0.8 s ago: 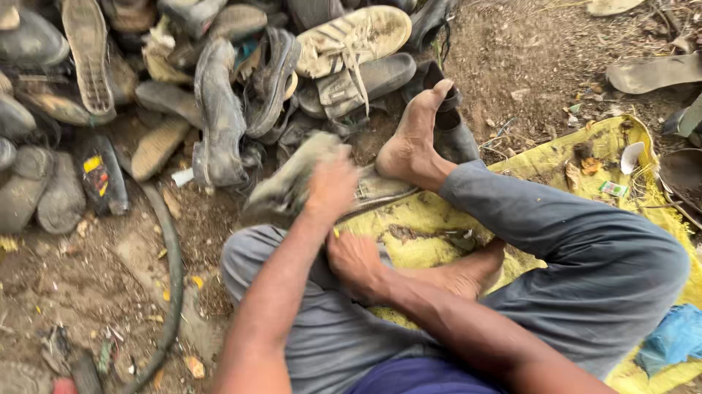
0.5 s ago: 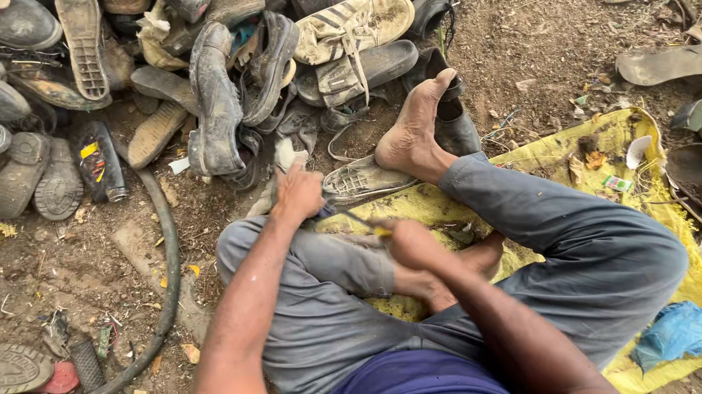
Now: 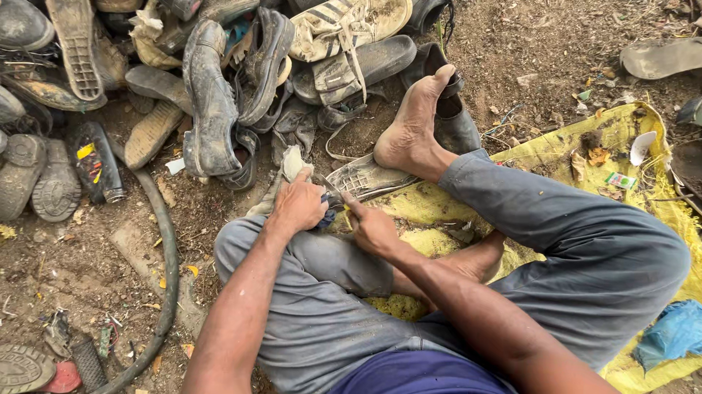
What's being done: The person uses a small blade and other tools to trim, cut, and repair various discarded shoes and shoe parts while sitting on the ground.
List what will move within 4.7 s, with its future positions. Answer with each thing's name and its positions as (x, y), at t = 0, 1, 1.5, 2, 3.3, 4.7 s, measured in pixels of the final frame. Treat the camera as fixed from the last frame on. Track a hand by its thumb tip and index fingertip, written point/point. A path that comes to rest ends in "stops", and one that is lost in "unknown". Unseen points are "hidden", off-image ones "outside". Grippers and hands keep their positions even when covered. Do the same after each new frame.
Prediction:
yellow-handled knife: (344, 205) (387, 215) (446, 195) (444, 184) (394, 109) (443, 156)
pale worn shoe upper: (290, 184) (230, 154) hidden hidden hidden hidden
whitish ribbed shoe sole: (367, 177) (367, 177) (367, 177) (337, 194) hidden hidden
grey slide sandal with wide strap: (356, 68) (356, 68) (356, 68) (356, 68) (361, 73) (342, 148)
left hand: (325, 203)/(314, 202) (265, 150)/(255, 151) (450, 185)/(440, 122) (330, 217)/(288, 196) (336, 77)/(324, 94) (346, 151)/(333, 131)
right hand: (349, 214)/(341, 193) (400, 238)/(394, 212) (440, 196)/(440, 177) (447, 199)/(446, 174) (378, 136)/(382, 130) (422, 178)/(426, 172)

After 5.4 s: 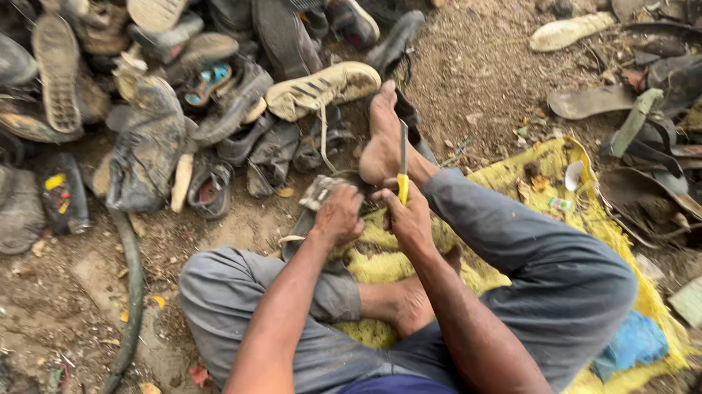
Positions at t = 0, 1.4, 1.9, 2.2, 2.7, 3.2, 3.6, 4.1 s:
yellow-handled knife: (403, 175) (387, 221) (368, 226) (369, 245) (352, 232) (351, 211) (343, 232) (349, 237)
grey slide sandal with wide strap: (316, 213) (342, 221) (346, 226) (346, 222) (343, 220) (327, 220) (330, 219) (334, 218)
left hand: (361, 221)/(358, 200) (372, 209)/(366, 207) (362, 201)/(359, 201) (358, 193)/(355, 197) (344, 175)/(343, 183) (273, 152)/(282, 182) (264, 158)/(263, 171) (167, 160)/(185, 172)
right hand: (387, 194)/(388, 188) (390, 227)/(391, 225) (370, 229)/(377, 240) (372, 252)/(376, 257) (355, 238)/(358, 234) (356, 211)/(354, 201) (347, 244)/(341, 229) (355, 244)/(349, 224)

